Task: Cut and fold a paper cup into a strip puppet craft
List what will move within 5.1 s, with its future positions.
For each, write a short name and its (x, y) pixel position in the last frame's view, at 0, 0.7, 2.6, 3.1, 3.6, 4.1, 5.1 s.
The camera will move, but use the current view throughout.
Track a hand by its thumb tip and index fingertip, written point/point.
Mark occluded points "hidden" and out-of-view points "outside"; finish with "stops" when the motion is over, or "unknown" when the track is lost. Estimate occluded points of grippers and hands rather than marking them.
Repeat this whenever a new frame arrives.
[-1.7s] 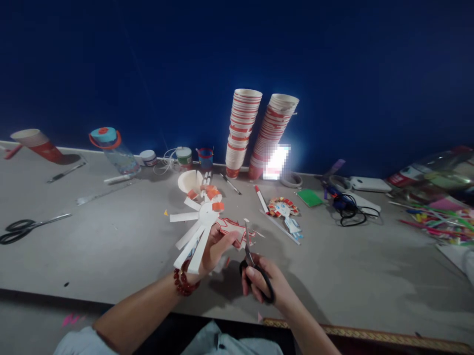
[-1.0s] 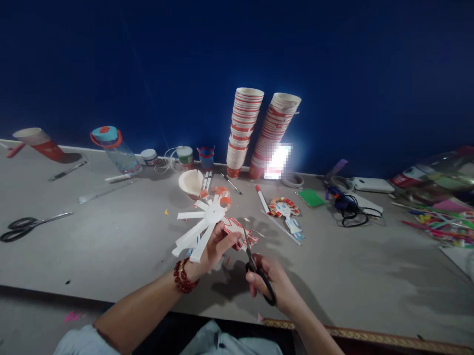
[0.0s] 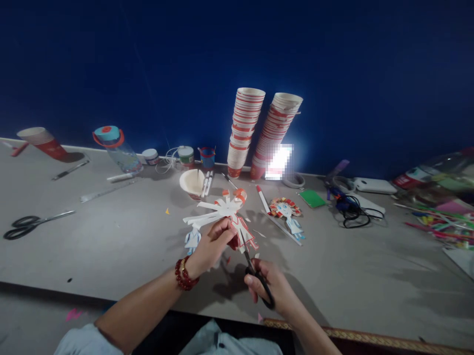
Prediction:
red and white paper cup puppet with strips: (228, 211) (231, 211) (210, 216) stops
black-handled scissors: (252, 269) (252, 269) (237, 256) (236, 255) stops
left hand: (238, 228)/(238, 241) (240, 227)/(237, 240) (234, 233)/(234, 234) (235, 232)/(232, 234) (236, 230)/(235, 230) stops
right hand: (243, 275)/(254, 282) (240, 276)/(256, 279) (227, 260)/(223, 259) (226, 259)/(220, 253) (229, 258)/(220, 259) (227, 257)/(224, 263) (225, 256)/(225, 263)

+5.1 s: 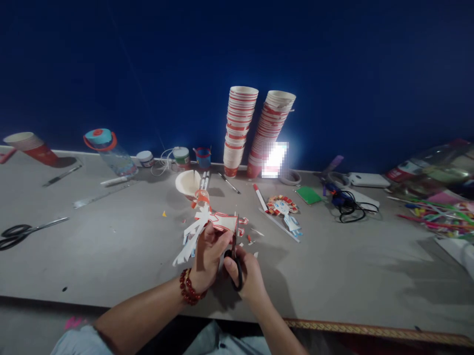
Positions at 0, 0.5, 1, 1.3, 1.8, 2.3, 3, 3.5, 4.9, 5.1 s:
red and white paper cup puppet with strips: (205, 217) (206, 217) (207, 216) (207, 216) (211, 217) (212, 220) (209, 217) (216, 217) (222, 218) (223, 217)
black-handled scissors: (233, 252) (233, 253) (242, 263) (248, 261) (257, 238) (259, 242) (259, 255) (266, 282) (259, 272) (260, 272)
left hand: (232, 231)/(232, 230) (232, 231)/(231, 230) (230, 227)/(227, 229) (229, 228)/(226, 226) (235, 232)/(234, 224) (236, 233)/(235, 230) (234, 229)/(230, 230) (239, 235)/(237, 240) (240, 240)/(243, 243) (240, 241)/(242, 242)
right hand: (223, 257)/(224, 264) (223, 257)/(227, 267) (226, 270)/(228, 260) (235, 267)/(237, 262) (239, 235)/(248, 228) (239, 241)/(246, 233) (242, 265)/(250, 260) (264, 303)/(273, 300) (255, 293)/(273, 287) (255, 290)/(274, 286)

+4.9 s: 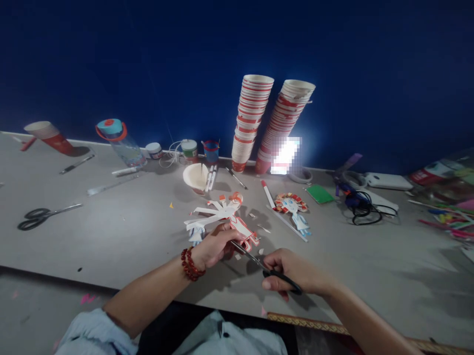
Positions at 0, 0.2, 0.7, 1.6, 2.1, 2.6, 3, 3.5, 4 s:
black-handled scissors: (265, 268) (266, 268) (268, 267) (272, 268) (271, 266) (271, 265) (287, 281) (282, 275) (278, 270)
right hand: (260, 289)/(279, 284) (260, 286)/(279, 283) (261, 281)/(279, 282) (263, 284)/(285, 280) (263, 279)/(283, 280) (263, 282)/(286, 279) (276, 302)/(291, 286) (277, 296)/(294, 289) (274, 289)/(292, 282)

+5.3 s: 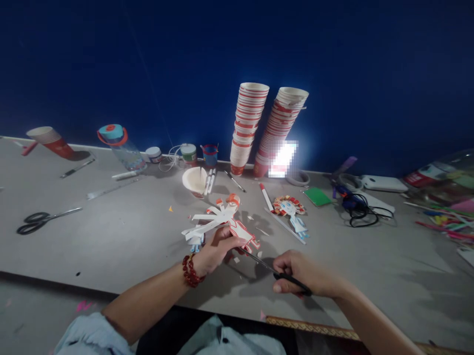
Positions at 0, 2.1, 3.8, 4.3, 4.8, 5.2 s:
red and white paper cup puppet with strips: (228, 215) (249, 237) (246, 237) (256, 233) (240, 214) (235, 214)
black-handled scissors: (276, 273) (285, 226) (276, 235) stops
right hand: (270, 290)/(291, 283) (267, 230)/(269, 223) (265, 211)/(258, 214) (276, 210)/(277, 210) unknown

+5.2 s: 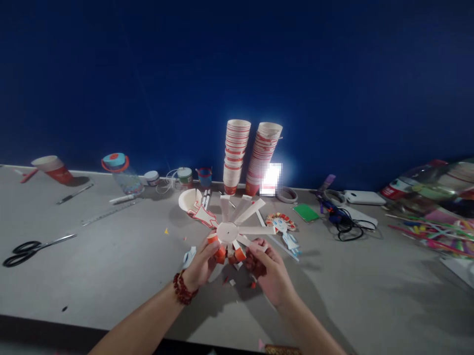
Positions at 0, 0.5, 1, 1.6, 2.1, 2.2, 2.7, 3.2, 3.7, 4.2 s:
red and white paper cup puppet with strips: (227, 233) (230, 234) (230, 231) (237, 235) (235, 236) (236, 236) (233, 236) stops
left hand: (220, 241)/(227, 236) (228, 245)/(231, 236) (211, 223)/(229, 236) (243, 256)/(240, 259) (241, 257)/(238, 261) (242, 257)/(239, 262) (243, 258)/(237, 264) (245, 259)/(237, 264) (246, 259)/(239, 265) (242, 255)/(238, 263)
right hand: (251, 246)/(254, 249) (246, 267)/(240, 251) (242, 262)/(241, 259) (246, 261)/(243, 258) (243, 264)/(241, 262) (243, 265)/(242, 265) (242, 264)/(242, 268) (242, 265)/(245, 271) (242, 261)/(248, 267) (244, 262)/(241, 265)

